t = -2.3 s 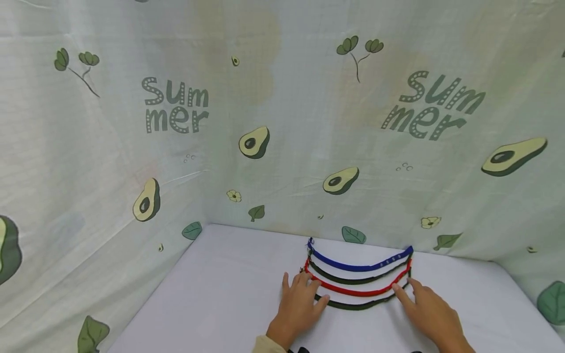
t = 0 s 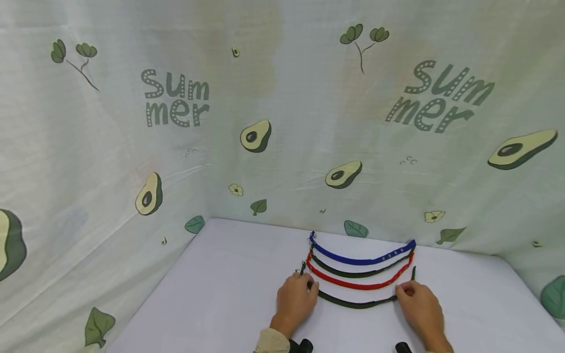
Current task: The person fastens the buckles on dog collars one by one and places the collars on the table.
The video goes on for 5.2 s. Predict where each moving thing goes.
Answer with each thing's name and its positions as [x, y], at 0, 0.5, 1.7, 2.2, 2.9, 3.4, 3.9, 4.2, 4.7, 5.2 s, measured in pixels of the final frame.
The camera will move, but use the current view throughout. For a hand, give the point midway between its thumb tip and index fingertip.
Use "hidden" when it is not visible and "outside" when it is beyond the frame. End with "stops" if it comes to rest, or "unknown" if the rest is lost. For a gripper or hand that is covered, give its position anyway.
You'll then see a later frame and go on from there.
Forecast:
dark green dog collar: [357, 305] [356, 308] [356, 321] [354, 320] [353, 329] [349, 331] [348, 332] [348, 335] [354, 331] [357, 324]
left hand: [318, 290] [314, 287] [312, 274] [311, 269] [312, 266] [310, 268] [315, 265] [323, 264] [340, 259] [345, 259]
right hand: [406, 293] [401, 293] [405, 284] [401, 282] [390, 280] [383, 281] [380, 277] [369, 272] [364, 272] [362, 269]

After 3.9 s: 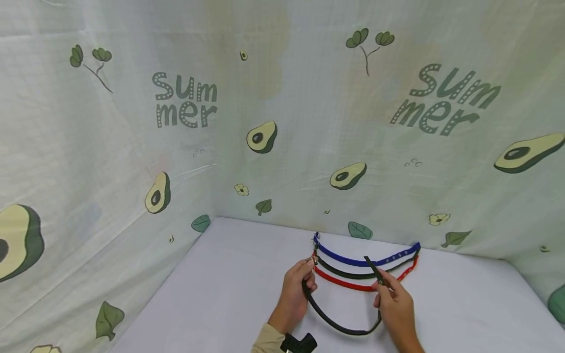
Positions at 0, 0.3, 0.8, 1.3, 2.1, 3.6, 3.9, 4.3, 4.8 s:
dark green dog collar: [351, 332] [351, 335] [356, 330] [359, 323] [359, 322] [359, 316] [361, 315] [359, 321] [359, 323]
left hand: [318, 265] [327, 264] [344, 260] [348, 259] [348, 263] [343, 257] [351, 263] [360, 277] [363, 277]
right hand: [383, 279] [372, 273] [367, 273] [365, 270] [360, 273] [361, 277] [367, 279] [364, 275] [369, 267]

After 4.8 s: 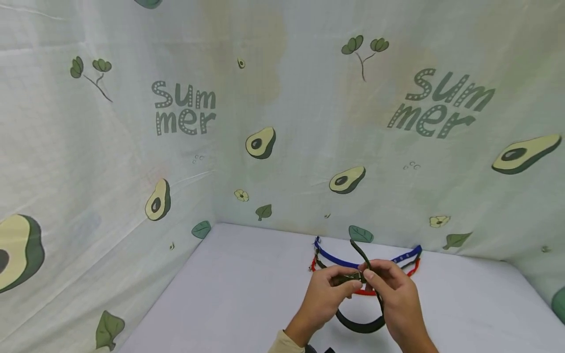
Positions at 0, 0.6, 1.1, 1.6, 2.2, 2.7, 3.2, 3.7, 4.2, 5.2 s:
left hand: [364, 281] [363, 277] [359, 274] [357, 273] [360, 274] [357, 273] [351, 266] [341, 260] [360, 276] [364, 277]
right hand: [370, 270] [376, 262] [376, 268] [375, 274] [373, 276] [362, 274] [357, 277] [359, 277] [367, 273] [367, 272]

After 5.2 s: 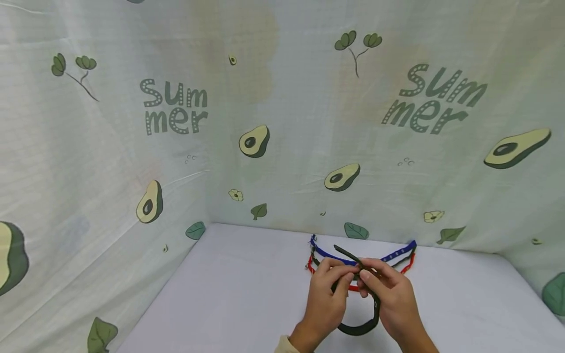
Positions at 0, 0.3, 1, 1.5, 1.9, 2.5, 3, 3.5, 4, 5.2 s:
dark green dog collar: [356, 330] [356, 329] [355, 319] [351, 321] [349, 320] [349, 323] [348, 322] [344, 324] [345, 325] [336, 334]
left hand: [360, 276] [356, 274] [351, 274] [356, 275] [354, 274] [355, 275] [355, 275] [350, 273] [345, 272] [336, 276]
right hand: [363, 270] [361, 272] [371, 273] [365, 271] [366, 273] [373, 274] [371, 276] [365, 276] [364, 272] [354, 278]

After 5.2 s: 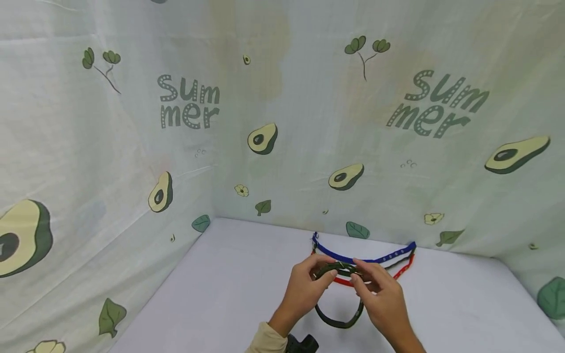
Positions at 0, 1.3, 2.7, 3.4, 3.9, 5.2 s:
dark green dog collar: [337, 324] [333, 328] [306, 311] [292, 312] [292, 308] [300, 305]
left hand: [339, 269] [313, 282] [285, 279] [273, 279] [271, 281] [266, 280]
right hand: [356, 271] [330, 285] [314, 291] [301, 290] [300, 290] [320, 289]

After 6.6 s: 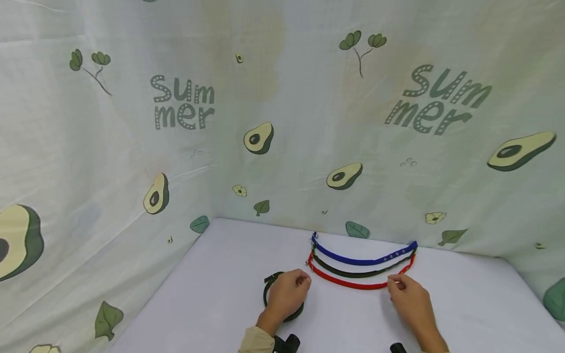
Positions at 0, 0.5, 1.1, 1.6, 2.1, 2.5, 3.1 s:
red dog collar: [361, 286] [361, 286] [359, 292] [358, 292] [360, 290] [362, 293] [362, 302]
left hand: [312, 284] [327, 285] stops
right hand: [394, 283] [408, 285] [407, 280] [406, 275] [403, 276] [405, 282] [405, 286]

